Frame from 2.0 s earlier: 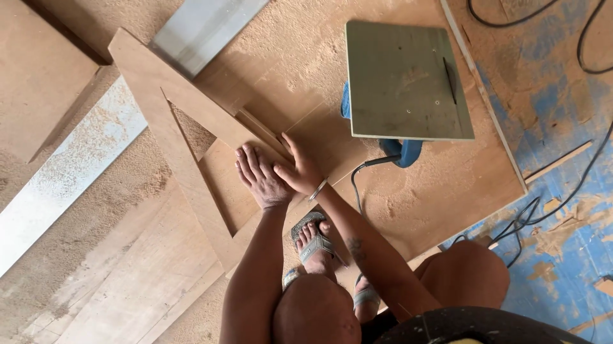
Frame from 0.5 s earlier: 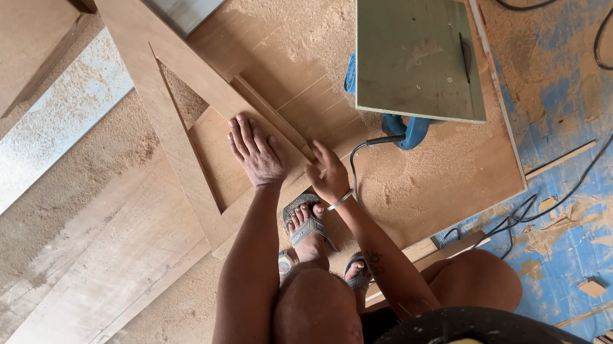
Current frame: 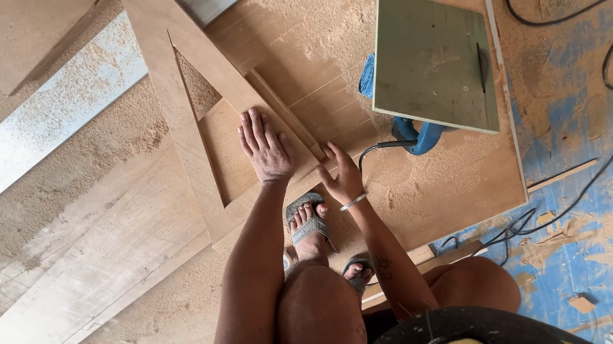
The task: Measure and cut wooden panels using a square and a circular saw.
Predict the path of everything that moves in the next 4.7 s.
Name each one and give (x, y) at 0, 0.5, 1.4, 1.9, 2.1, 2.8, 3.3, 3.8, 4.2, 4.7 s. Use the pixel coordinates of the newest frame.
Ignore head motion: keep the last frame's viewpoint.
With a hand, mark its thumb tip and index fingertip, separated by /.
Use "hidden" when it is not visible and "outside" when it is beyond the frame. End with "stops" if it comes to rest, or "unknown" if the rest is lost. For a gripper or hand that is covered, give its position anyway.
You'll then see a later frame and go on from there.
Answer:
wooden triangular square: (218, 75) (223, 77) (222, 60) (221, 61) (221, 59) (218, 62) stops
blue circular saw with green base plate: (428, 78) (428, 78) (426, 65) (443, 74) (442, 63) (387, 122) (355, 125) (358, 126) (357, 129) (363, 145)
right hand: (317, 166)/(330, 142) (315, 163)/(325, 140) (442, 116)/(429, 109) (476, 117)/(475, 106) (484, 107)/(470, 106) (397, 167)/(402, 159) (367, 168)/(371, 163) (372, 173)/(376, 166) (376, 176)/(378, 168) (382, 189)/(381, 181)

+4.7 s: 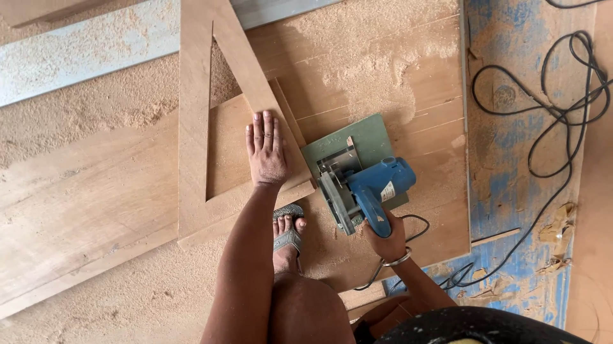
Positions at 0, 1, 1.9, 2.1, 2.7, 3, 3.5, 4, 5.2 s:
wooden triangular square: (244, 69) (241, 57) (246, 60) (244, 55) (254, 51) (253, 46) (254, 49) (252, 49) (243, 55)
blue circular saw with green base plate: (362, 180) (343, 134) (324, 57) (353, 65) (433, 98) (444, 97) (429, 88) stops
left hand: (283, 140)/(274, 116) (284, 135)/(271, 110) (284, 136)/(275, 110) (282, 130)/(273, 105) (292, 127)/(282, 104) (291, 126)/(281, 102) (290, 125)/(279, 101) (295, 127)/(279, 99) (274, 116)/(262, 87)
right hand: (366, 222)/(366, 214) (345, 179)/(347, 178) (318, 104)/(322, 99) (343, 105)/(346, 99) (423, 137)/(416, 139) (420, 140)/(418, 140) (307, 157)/(326, 134) (277, 109)/(301, 74) (312, 178)/(340, 129)

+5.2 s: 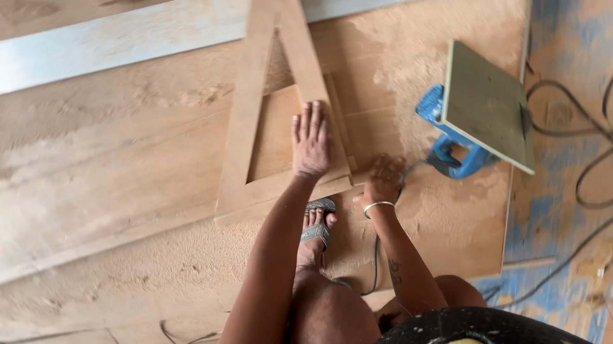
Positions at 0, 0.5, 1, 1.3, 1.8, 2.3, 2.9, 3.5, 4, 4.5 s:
wooden triangular square: (306, 81) (306, 83) (297, 81) (302, 66) (308, 12) outside stops
long plywood panel: (158, 177) (158, 177) (158, 177) (158, 177) (158, 177) (190, 160) (188, 164) (192, 163) (215, 166) (219, 173)
left hand: (327, 136)/(319, 110) (295, 217)/(288, 176) (254, 209)/(269, 183) (235, 187)/(260, 172) (263, 79)/(246, 46) (252, 194)/(262, 174) (266, 191)/(275, 169) (267, 195)/(276, 174) (270, 198)/(276, 174) (269, 196)/(267, 170)
right hand: (354, 199)/(386, 154) (352, 196)/(382, 147) (347, 197)/(379, 148) (346, 197)/(379, 147) (344, 202)/(380, 152) (363, 199)/(403, 147) (373, 194)/(429, 157) (372, 204)/(434, 169) (374, 204)/(435, 172) (363, 209)/(422, 177)

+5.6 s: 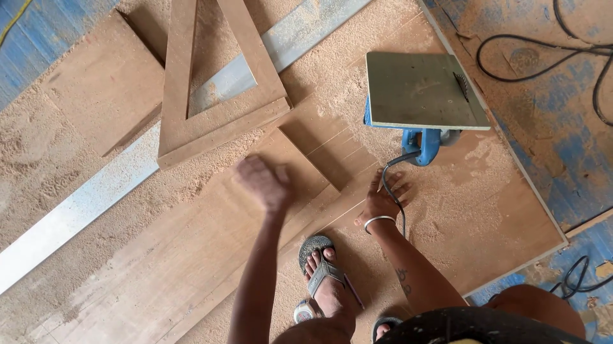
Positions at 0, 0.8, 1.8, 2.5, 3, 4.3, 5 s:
long plywood panel: (196, 258) outside outside outside (171, 326) (196, 310) (196, 310)
small round white tape measure: (305, 312) (305, 312) (305, 312) (305, 312) (305, 312) (305, 290) (420, 262)
left hand: (283, 164)/(254, 155) (335, 208)/(338, 193) (320, 195)/(319, 189) (312, 249)/(315, 238) (308, 261)/(309, 252) (320, 301)/(295, 283) (349, 300)/(350, 270)
right hand: (355, 220)/(383, 166) (285, 267)/(274, 201) unknown

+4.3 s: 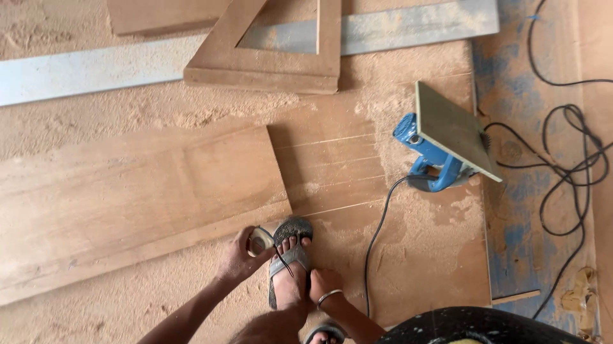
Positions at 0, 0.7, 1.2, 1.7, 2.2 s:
long plywood panel: (144, 210) (144, 210) (103, 231) (109, 219) (112, 223)
small round white tape measure: (258, 243) (363, 262) (406, 238) (400, 253) (400, 253)
left hand: (273, 252)/(255, 230) (318, 245)/(323, 228) (184, 179)/(162, 169) (186, 160)/(159, 144) (201, 152)/(183, 154)
right hand: (316, 282)/(318, 280) (364, 255)/(369, 246) (398, 241)/(415, 233) (388, 222)/(414, 196) (379, 225)/(412, 191)

